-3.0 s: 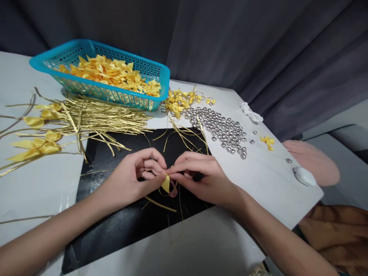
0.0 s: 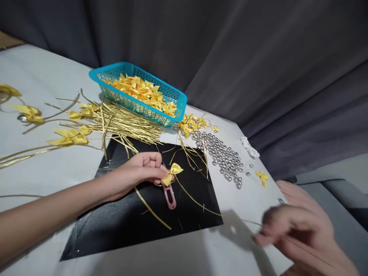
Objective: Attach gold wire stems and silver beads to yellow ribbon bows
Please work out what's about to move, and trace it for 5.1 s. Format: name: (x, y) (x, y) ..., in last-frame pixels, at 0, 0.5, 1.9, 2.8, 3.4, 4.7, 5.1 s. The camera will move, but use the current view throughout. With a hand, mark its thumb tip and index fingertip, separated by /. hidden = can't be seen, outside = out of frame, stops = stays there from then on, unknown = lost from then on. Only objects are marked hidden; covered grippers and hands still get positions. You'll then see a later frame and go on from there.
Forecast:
yellow ribbon bow: (171, 174) (173, 177) (172, 185) (172, 174) (171, 186) (171, 178) (171, 180)
thin gold wire strand: (197, 202) (179, 196) (189, 165) (174, 189) (176, 190) (177, 198) (178, 192)
left hand: (173, 174)/(155, 170) (173, 175)/(161, 173) (172, 187)/(157, 176) (171, 176)/(171, 173) (173, 185)/(170, 184) (173, 177)/(169, 176) (173, 180)/(169, 179)

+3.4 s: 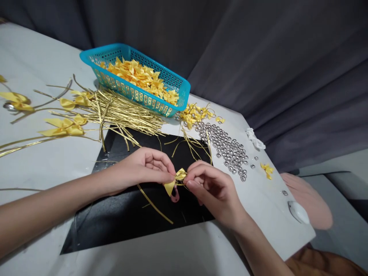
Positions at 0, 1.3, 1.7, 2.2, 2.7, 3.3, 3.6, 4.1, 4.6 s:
yellow ribbon bow: (175, 180) (175, 171) (175, 173) (172, 177) (175, 175) (175, 175) (176, 176) (177, 176) (176, 163)
thin gold wire strand: (181, 184) (182, 192) (182, 186) (179, 185) (179, 183) (181, 185) (181, 185) (182, 185) (198, 172)
left hand: (177, 179)/(173, 177) (177, 170)/(173, 169) (177, 173)/(173, 173) (177, 172)/(170, 176) (178, 173)/(177, 168) (176, 172)/(173, 170) (175, 173)/(174, 173) (177, 181)/(174, 174) (175, 166)/(173, 165)
right hand: (186, 179)/(187, 187) (191, 174)/(191, 180) (187, 178)/(185, 182) (187, 183)/(185, 190) (190, 188)/(181, 186) (191, 188)/(181, 187) (192, 188)/(181, 187) (191, 188)/(180, 187) (222, 153)/(222, 156)

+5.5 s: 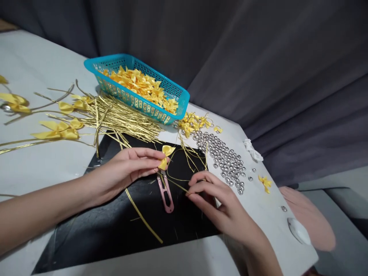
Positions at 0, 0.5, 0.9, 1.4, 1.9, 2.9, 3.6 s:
yellow ribbon bow: (166, 156) (168, 163) (169, 174) (162, 197) (160, 201) (159, 205) (161, 203)
thin gold wire strand: (178, 185) (182, 207) (175, 200) (173, 184) hidden hidden (166, 189)
left hand: (161, 162)/(166, 157) (165, 167)/(168, 164) (167, 174)/(167, 176) (169, 190)/(167, 193) (170, 199)/(168, 192) (170, 201)/(165, 194) (172, 195)/(166, 190)
right hand: (192, 195)/(185, 199) (201, 234)/(202, 221) (187, 199)/(186, 201) (171, 199)/(174, 197) (165, 201)/(181, 186) (164, 193)/(179, 191) (167, 191)/(179, 189)

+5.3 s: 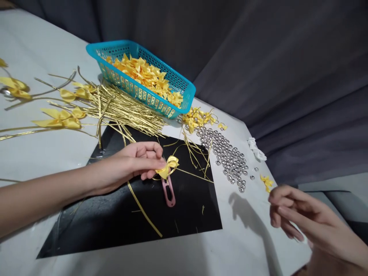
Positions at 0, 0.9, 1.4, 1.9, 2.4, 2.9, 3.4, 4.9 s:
yellow ribbon bow: (168, 167) (168, 179) stops
thin gold wire strand: (195, 176) (166, 200) (179, 191) (177, 189) stops
left hand: (171, 165)/(158, 163) (175, 177)/(163, 173) (173, 175)/(164, 172) (173, 176)/(164, 172) stops
right hand: (278, 205)/(275, 213) (166, 210)/(172, 208) (190, 184)/(182, 178) (189, 193)/(181, 175) (184, 194)/(176, 187) (185, 195)/(177, 189) (186, 196)/(176, 191) (180, 202)/(172, 193)

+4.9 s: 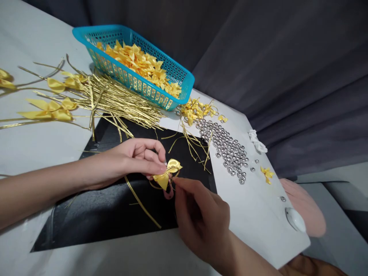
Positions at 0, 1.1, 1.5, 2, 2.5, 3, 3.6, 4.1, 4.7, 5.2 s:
yellow ribbon bow: (167, 172) (169, 170) (170, 169) (169, 169) (169, 169) (169, 169) (167, 158) (167, 162) (166, 158) (167, 162)
thin gold wire strand: (173, 182) (172, 179) (171, 181) (162, 183) (159, 180) (165, 175) (172, 168) (187, 163) (184, 177) (187, 166)
left hand: (169, 169)/(161, 165) (170, 169)/(161, 162) (171, 166)/(161, 162) (170, 168)/(151, 162) (169, 170)/(150, 161) (167, 169)/(143, 158) (167, 158)/(140, 153) (167, 162)/(138, 155) (167, 157)/(138, 153) (166, 160)/(138, 155)
right hand: (179, 193)/(170, 185) (176, 191)/(171, 183) (176, 189)/(171, 181) (176, 185)/(170, 178) (175, 181)/(171, 176) (172, 179)/(169, 176) (172, 182)/(176, 185) (203, 162)/(202, 167) (193, 198)/(187, 200) (198, 167)/(207, 173)

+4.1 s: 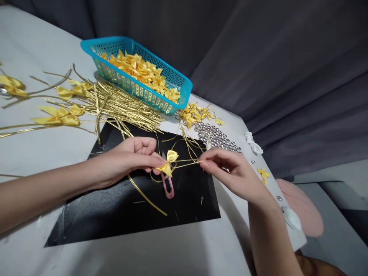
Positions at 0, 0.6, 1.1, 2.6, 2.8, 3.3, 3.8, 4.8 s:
yellow ribbon bow: (168, 163) (168, 159) (168, 163) (169, 166) (169, 168) (169, 171) (168, 169) (168, 174)
thin gold wire strand: (187, 163) (184, 176) (187, 167) (191, 178) (188, 168) (182, 176) (157, 185) (173, 184)
left hand: (169, 162)/(142, 157) (168, 158)/(142, 155) (168, 161)/(142, 156) (168, 166)/(141, 157) (169, 168)/(142, 158) (169, 170)/(144, 160) (169, 167)/(143, 158) (169, 173)/(145, 162)
right hand: (201, 163)/(200, 167) (192, 194)/(187, 196) (197, 167)/(205, 173) (211, 178)/(226, 198) (197, 164)/(210, 183) (184, 165)/(169, 165) (173, 164)/(173, 166) (168, 135)/(168, 145)

